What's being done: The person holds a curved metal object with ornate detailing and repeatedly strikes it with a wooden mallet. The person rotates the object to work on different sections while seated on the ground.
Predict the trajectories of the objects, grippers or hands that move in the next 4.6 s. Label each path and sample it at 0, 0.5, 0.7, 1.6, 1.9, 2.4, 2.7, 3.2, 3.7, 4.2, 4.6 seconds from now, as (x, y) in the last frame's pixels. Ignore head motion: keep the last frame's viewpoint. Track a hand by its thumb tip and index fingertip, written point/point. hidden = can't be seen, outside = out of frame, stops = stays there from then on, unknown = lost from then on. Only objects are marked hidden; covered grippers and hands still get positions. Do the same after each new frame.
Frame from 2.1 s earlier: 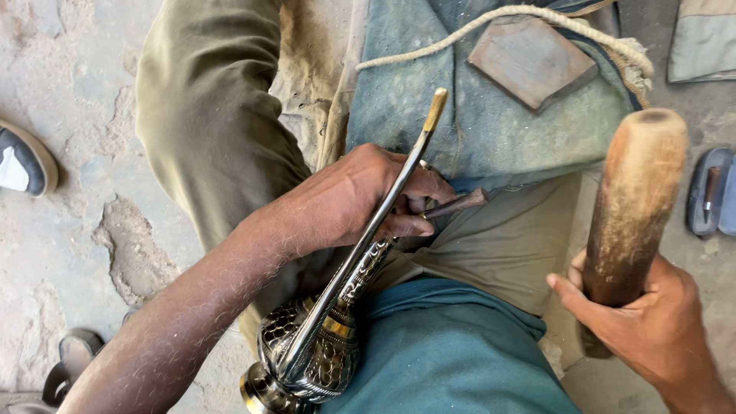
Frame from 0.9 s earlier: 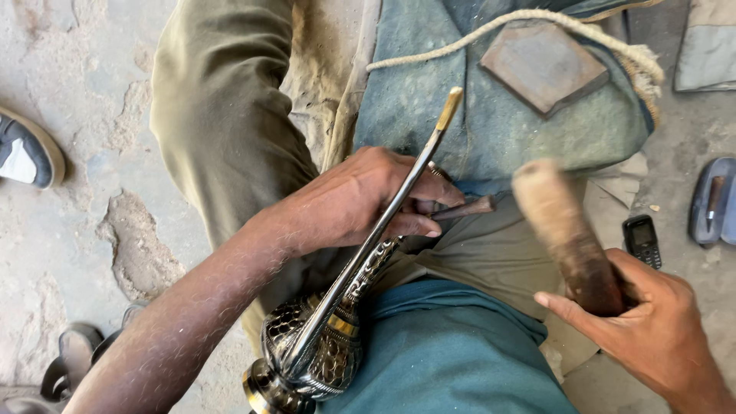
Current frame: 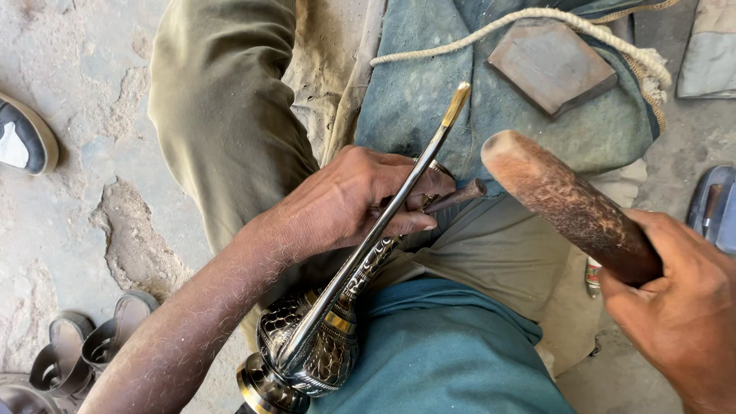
wooden mallet: (575, 210) (608, 204) (570, 217) (667, 224) (580, 237) (594, 230) (680, 236) (680, 250) (574, 228) (652, 281) (640, 258)
small metal chisel: (453, 199) (458, 198) (459, 199) (463, 207) (461, 208) (463, 211) (463, 213) (462, 202) (463, 201) (466, 206) (471, 213)
left hand: (435, 230)/(451, 183) (437, 231)/(456, 186) (438, 231)/(459, 188) (434, 239)/(464, 200) (439, 242)/(475, 200) (439, 243)/(478, 204) (438, 243)/(481, 207) (438, 232)/(466, 195) (434, 230)/(465, 191) (439, 233)/(467, 199) (447, 241)/(476, 206)
right hand: (602, 266)/(617, 223) (582, 259)/(601, 232) (582, 268)/(596, 243) (593, 258)/(611, 240) (596, 274)/(608, 252) (594, 273)/(619, 246) (599, 263)/(614, 252) (591, 269)/(609, 261) (546, 286)/(571, 264) (630, 255)/(660, 242) (562, 275)/(581, 267)

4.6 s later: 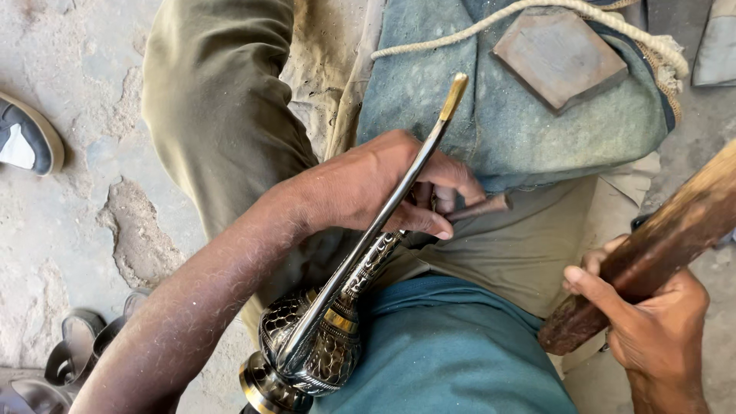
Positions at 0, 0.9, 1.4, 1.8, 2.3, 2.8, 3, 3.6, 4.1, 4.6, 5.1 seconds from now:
wooden mallet: (653, 253) (632, 239) (653, 232) (671, 310) (664, 232) (619, 201) (635, 191) (657, 178) (614, 185) (554, 230) (567, 216)
small metal chisel: (476, 209) (481, 217) (479, 206) (425, 124) (415, 211) (416, 216) (414, 214) (419, 216) (421, 219) (425, 222) (427, 225)
left hand: (452, 238)/(481, 201) (449, 239)/(471, 212) (446, 234)/(464, 207) (417, 162)/(425, 142) (402, 247)/(420, 205) (409, 250)/(426, 202) (408, 250)/(419, 203) (411, 255)/(425, 205) (411, 256)/(435, 201) (410, 260)/(439, 204) (410, 263)/(431, 214)
right hand: (571, 271)/(590, 263) (561, 296)/(571, 290) (561, 276)/(570, 280) (618, 295)/(620, 288) (601, 267)/(643, 234) (602, 267)/(620, 234) (603, 261)/(622, 226) (591, 254)/(615, 227) (591, 261)/(610, 225) (593, 269)/(599, 247) (602, 268)/(609, 241)

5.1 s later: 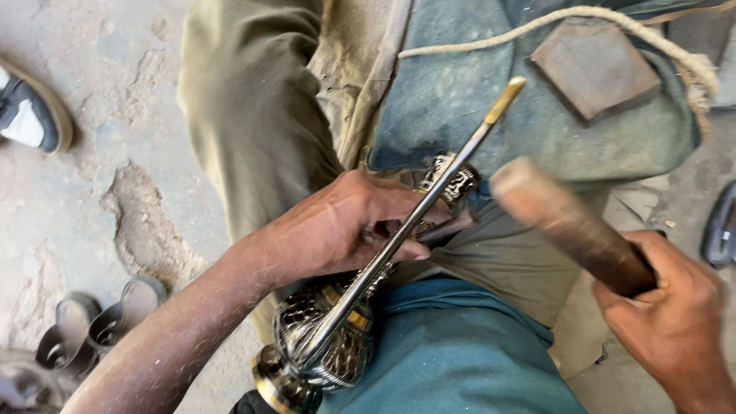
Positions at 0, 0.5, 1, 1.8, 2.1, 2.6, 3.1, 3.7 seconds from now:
wooden mallet: (575, 228) (640, 214) (683, 287) (625, 329) (663, 389) (671, 372) (693, 226) (714, 152)
ornate metal ewer with long spout: (352, 292) (355, 293) (358, 292) (363, 294) (367, 293) (366, 290) (355, 292) (356, 295)
small metal chisel: (444, 229) (449, 230) (457, 245) (473, 277) (475, 297) (487, 272) hidden hidden
left hand: (426, 265)/(449, 218) (430, 266)/(460, 220) (431, 274)/(458, 241) (433, 293)/(469, 275) (429, 299)/(463, 286) (448, 283)/(477, 269) (437, 217)/(448, 182) (440, 219)/(445, 189)
right hand: (607, 281)/(616, 255) (596, 272)/(615, 251) (602, 289)/(624, 279) (555, 311)/(579, 310) (568, 317)/(605, 316) (598, 308)/(638, 317) (603, 271)/(626, 235) (644, 223)/(662, 184)

